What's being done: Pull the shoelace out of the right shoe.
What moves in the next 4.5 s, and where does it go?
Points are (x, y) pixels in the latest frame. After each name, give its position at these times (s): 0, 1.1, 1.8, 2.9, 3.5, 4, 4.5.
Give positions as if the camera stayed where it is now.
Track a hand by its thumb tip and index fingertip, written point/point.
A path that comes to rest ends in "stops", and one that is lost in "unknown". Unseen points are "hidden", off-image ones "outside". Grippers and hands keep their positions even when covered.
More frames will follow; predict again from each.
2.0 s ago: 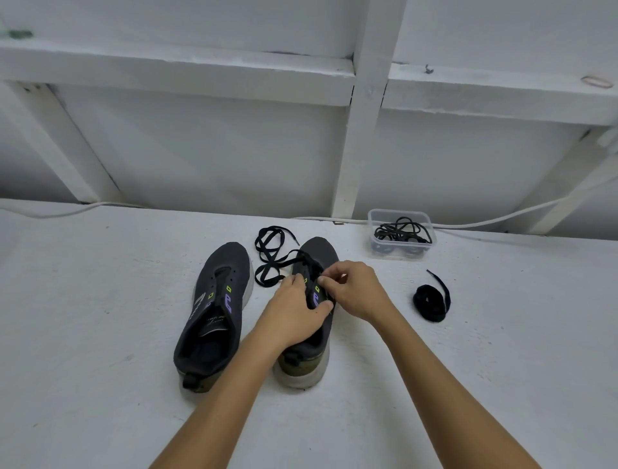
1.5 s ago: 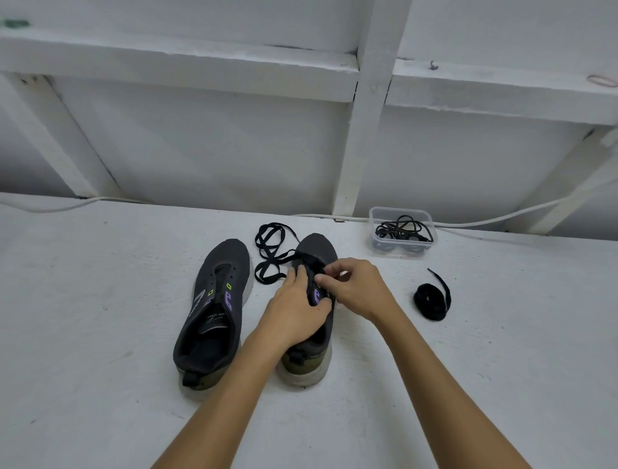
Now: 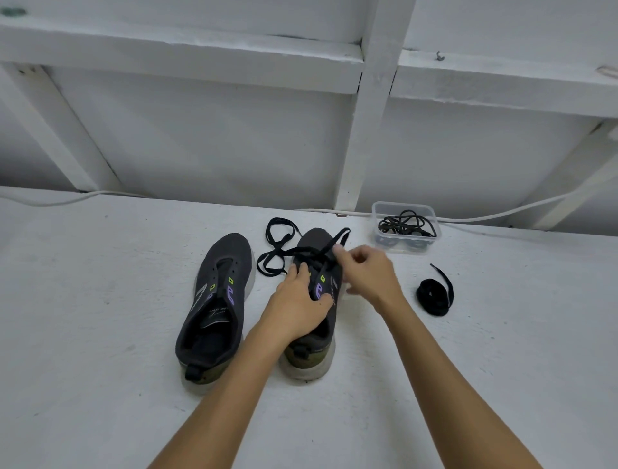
flat black shoelace: (297, 250) (309, 255) (307, 255) (322, 253) stops
left hand: (329, 292)/(302, 258) (328, 292)/(302, 258) (328, 292)/(303, 259) (309, 266)/(317, 262) (324, 275)/(330, 272) (320, 265)/(325, 270) (320, 264)/(324, 269)
right hand: (336, 245)/(342, 261) (324, 266)/(330, 274) (351, 246)/(350, 249) (329, 268)/(329, 270) (344, 267)/(359, 260) (334, 268)/(333, 262) (331, 270)/(328, 265)

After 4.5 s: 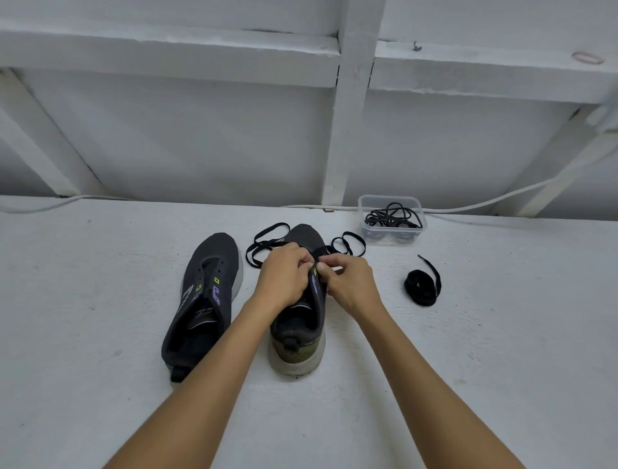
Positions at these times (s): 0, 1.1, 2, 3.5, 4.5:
dark grey sneaker: (300, 300) (302, 299) (301, 299) (315, 304) (315, 303)
left hand: (306, 260)/(311, 265) (306, 259)/(307, 264) (306, 263)/(310, 263) (290, 248)/(287, 248) (292, 256)/(289, 256)
right hand: (318, 266)/(315, 261) (320, 266)/(318, 267) (330, 258)/(329, 262) (296, 298)/(308, 271) (299, 294)/(319, 262)

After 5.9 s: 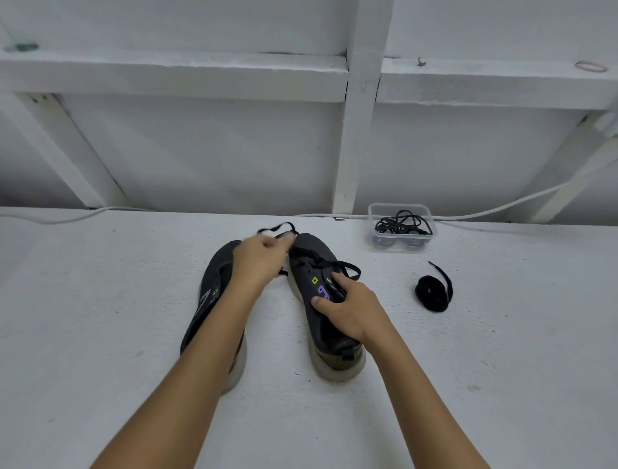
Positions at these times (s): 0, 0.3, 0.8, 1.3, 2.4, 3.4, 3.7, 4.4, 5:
dark grey sneaker: (324, 306) (324, 304) (326, 304) (327, 305) (325, 305) (324, 306) (323, 307) (314, 308) (307, 309)
flat black shoelace: (304, 253) (302, 250) (292, 246) (282, 244) (282, 245) (281, 243) (282, 243) (299, 245) (294, 243)
left hand: (288, 230)/(284, 247) (280, 228)/(281, 233) (295, 248)/(296, 253) (305, 253)/(298, 267) (293, 266)/(297, 276) (292, 258)/(295, 257) (292, 251)/(283, 252) (328, 272)/(304, 255) (302, 286)/(302, 268)
right hand: (313, 297)/(334, 269) (314, 296)/(334, 269) (315, 296)/(334, 270) (314, 296)/(329, 269) (317, 268)/(315, 266) (310, 259)/(308, 263) (318, 261)/(323, 263) (349, 246)/(346, 253) (330, 255)/(326, 262)

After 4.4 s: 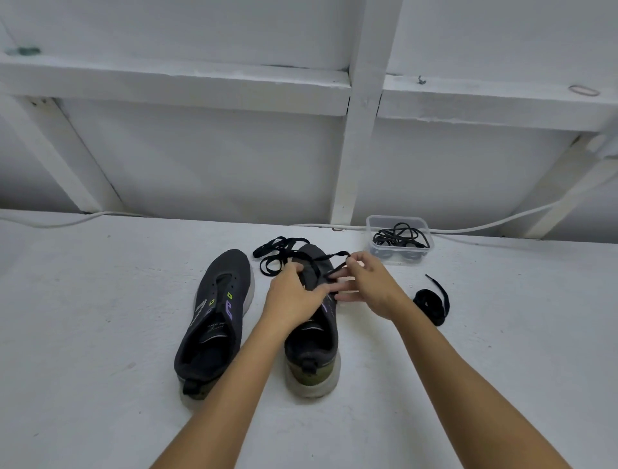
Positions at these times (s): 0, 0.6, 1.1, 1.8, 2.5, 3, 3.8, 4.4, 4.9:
dark grey sneaker: (312, 320) (304, 320) (301, 322) stops
flat black shoelace: (297, 255) (292, 254) (299, 257) (290, 251) (322, 260) (307, 256) (319, 250) (321, 252) (326, 257)
left hand: (327, 284)/(303, 266) (300, 298)/(301, 279) (319, 299)/(297, 264) (309, 295)/(289, 266) (306, 297)/(291, 273) (306, 296)/(291, 275) (305, 297)/(285, 272) (305, 296)/(282, 271) (307, 293)/(290, 275)
right hand: (347, 258)/(344, 264) (328, 266)/(325, 274) (323, 285)/(327, 282) (322, 273)/(315, 276) (373, 232)/(367, 236) (332, 250)/(332, 251) (324, 252)/(325, 264) (327, 256)/(327, 263) (332, 264)/(331, 269)

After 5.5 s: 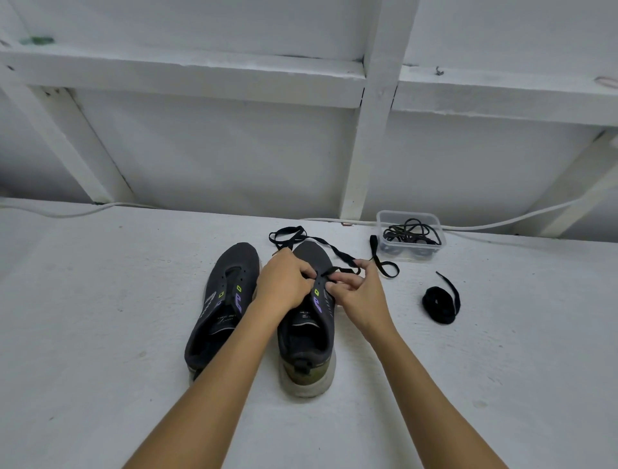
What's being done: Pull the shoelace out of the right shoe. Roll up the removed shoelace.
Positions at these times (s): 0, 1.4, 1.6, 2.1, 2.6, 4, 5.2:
flat black shoelace: (338, 254) (337, 253) (337, 253) (335, 250) (370, 217) (302, 219) (308, 166)
left hand: (312, 276)/(317, 273) (314, 273)/(318, 271) (314, 274)/(310, 266) (314, 254)/(323, 243) (371, 230)/(378, 249) (315, 145)/(298, 168) (301, 187)/(290, 212)
right hand: (327, 285)/(350, 263) (324, 281)/(324, 276) (326, 270)/(326, 276) (349, 263)/(341, 262) (373, 154)/(362, 149) (381, 121)/(275, 230) (423, 75)/(254, 166)

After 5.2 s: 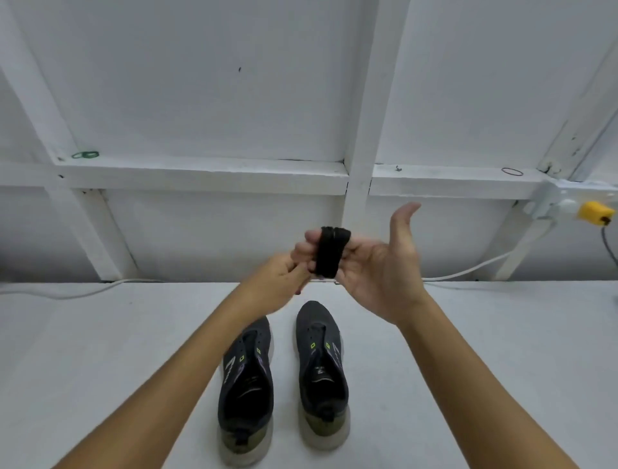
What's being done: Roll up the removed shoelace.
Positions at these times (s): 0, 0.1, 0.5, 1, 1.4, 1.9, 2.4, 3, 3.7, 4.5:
flat black shoelace: (331, 251) (340, 239) (331, 253) (325, 258) (321, 301) (374, 305) (403, 335) (411, 361) (398, 353) (398, 354)
left hand: (322, 263)/(315, 282) (336, 304)/(328, 323) (313, 271)/(316, 279) (312, 274)/(319, 281) (311, 251)/(314, 260) (358, 305)/(371, 297) (386, 334)/(408, 327) (402, 358)/(404, 358) (391, 351)/(397, 352) (392, 347)/(399, 363)
right hand: (403, 204)/(299, 256) (398, 200)/(316, 237) (396, 201)/(302, 256) (384, 210)/(298, 260) (353, 247)/(300, 311) (386, 271)/(383, 305) (410, 305)/(423, 339) (411, 333)/(432, 360) (409, 324)/(408, 347) (413, 322)/(399, 349)

